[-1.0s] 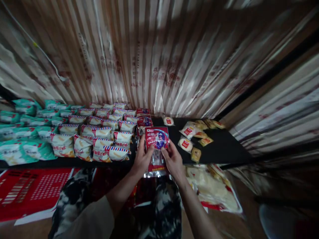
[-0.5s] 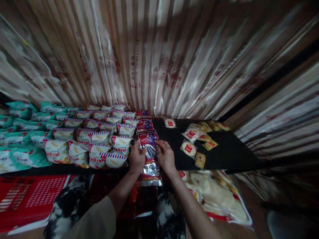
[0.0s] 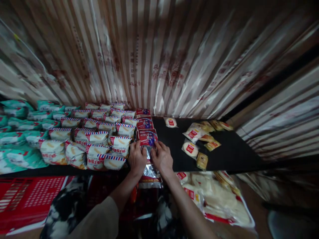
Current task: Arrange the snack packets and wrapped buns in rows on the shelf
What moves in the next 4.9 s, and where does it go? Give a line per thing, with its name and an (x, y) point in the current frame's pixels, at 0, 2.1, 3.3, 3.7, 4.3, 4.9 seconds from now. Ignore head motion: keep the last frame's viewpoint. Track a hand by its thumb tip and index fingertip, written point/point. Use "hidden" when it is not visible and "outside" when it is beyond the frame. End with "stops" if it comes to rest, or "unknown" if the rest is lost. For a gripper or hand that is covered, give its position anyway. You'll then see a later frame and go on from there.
red and silver snack packet: hidden hidden (130, 234) (161, 196) (168, 150) (147, 123)

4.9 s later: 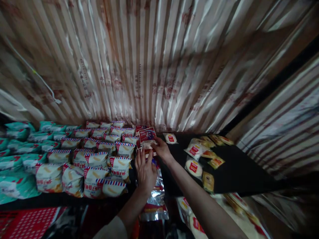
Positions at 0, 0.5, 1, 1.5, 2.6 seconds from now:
red and silver snack packet: (147, 141) (146, 137) stops
left hand: (151, 164)/(152, 150) (148, 156)/(147, 145) (149, 156)/(148, 146) (150, 156)/(148, 147) (159, 191)/(166, 183)
right hand: (153, 143)/(153, 136) (151, 137)/(150, 134) (150, 139)/(150, 135) (148, 138)/(148, 135) (154, 146)/(152, 142)

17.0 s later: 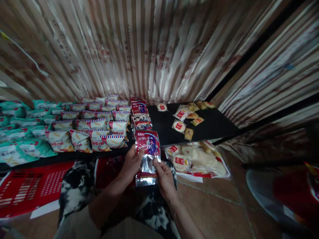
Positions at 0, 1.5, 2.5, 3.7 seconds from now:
red and silver snack packet: (148, 157) (145, 133) (145, 131) (144, 129)
left hand: (145, 147)/(144, 146) (143, 138)/(141, 129) stops
right hand: (155, 159)/(150, 163) (152, 130)/(151, 128) (137, 112)/(135, 107) (132, 109)/(132, 105)

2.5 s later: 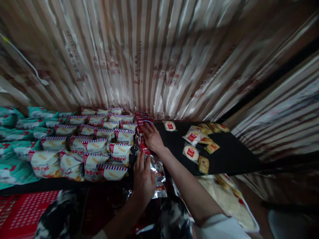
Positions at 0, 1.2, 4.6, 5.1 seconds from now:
right hand: (143, 133)/(141, 127) (137, 128)/(137, 123) (123, 186)/(123, 185) unknown

